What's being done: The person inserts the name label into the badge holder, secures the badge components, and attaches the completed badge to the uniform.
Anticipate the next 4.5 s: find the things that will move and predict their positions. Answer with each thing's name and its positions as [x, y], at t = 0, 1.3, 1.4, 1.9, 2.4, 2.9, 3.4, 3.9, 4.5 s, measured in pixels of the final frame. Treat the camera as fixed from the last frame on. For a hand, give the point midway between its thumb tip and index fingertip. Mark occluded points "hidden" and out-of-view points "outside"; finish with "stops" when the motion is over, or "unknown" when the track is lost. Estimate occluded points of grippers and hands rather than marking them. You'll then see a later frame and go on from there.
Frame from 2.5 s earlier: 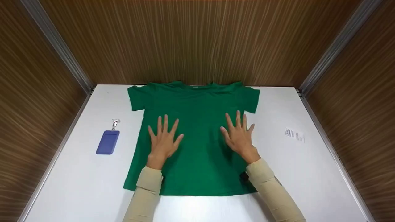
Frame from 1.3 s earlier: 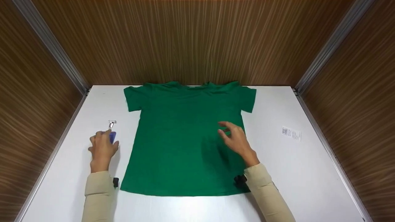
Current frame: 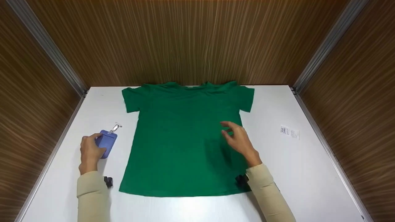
blue badge holder: [105, 144] [134, 132] [139, 132] [157, 131] [172, 132] [180, 135] [184, 136] [186, 137] [188, 139]
metal badge clip with clear strap: [115, 128] [147, 120] [152, 121] [173, 121] [188, 126] [199, 132] [202, 134] [204, 136] [206, 138]
left hand: [107, 140] [134, 130] [139, 130] [158, 129] [171, 131] [182, 134] [184, 135] [186, 136] [189, 136]
right hand: [224, 125] [222, 123] [222, 122] [219, 122] [218, 123] [215, 123] [211, 128] [211, 132] [213, 137]

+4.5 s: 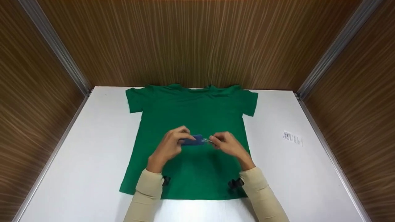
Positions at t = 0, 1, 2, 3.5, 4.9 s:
blue badge holder: [191, 141] [193, 135] [196, 134] [194, 143] [196, 144]
left hand: [192, 139] [190, 136] [196, 136] [207, 137] [207, 136]
right hand: [215, 140] [212, 138] [211, 141] [208, 141] [205, 137]

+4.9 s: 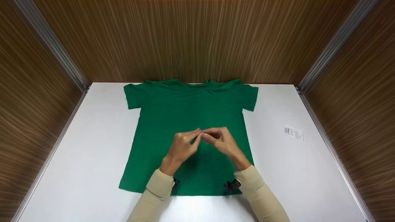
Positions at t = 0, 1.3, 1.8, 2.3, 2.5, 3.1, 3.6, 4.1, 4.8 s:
blue badge holder: [195, 140] [199, 143] [199, 139] [200, 138] [200, 138] [201, 135] [202, 134] [200, 137] [199, 135]
right hand: [204, 133] [204, 134] [207, 131] [209, 129] stops

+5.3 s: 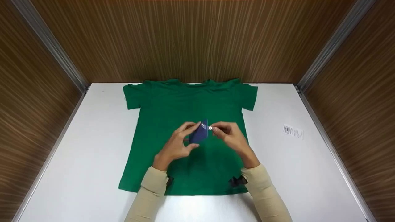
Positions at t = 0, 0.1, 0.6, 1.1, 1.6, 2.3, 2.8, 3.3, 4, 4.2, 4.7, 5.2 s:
metal badge clip with clear strap: [210, 128] [210, 128] [211, 129] [212, 131] [213, 131] [214, 130] [216, 129] [219, 128] [223, 125] [225, 124] [226, 118] [226, 118]
right hand: [214, 127] [214, 127] [215, 128] [215, 130] [217, 130] [219, 129] [221, 128] [225, 128] [230, 123] [231, 121] [231, 115] [231, 116]

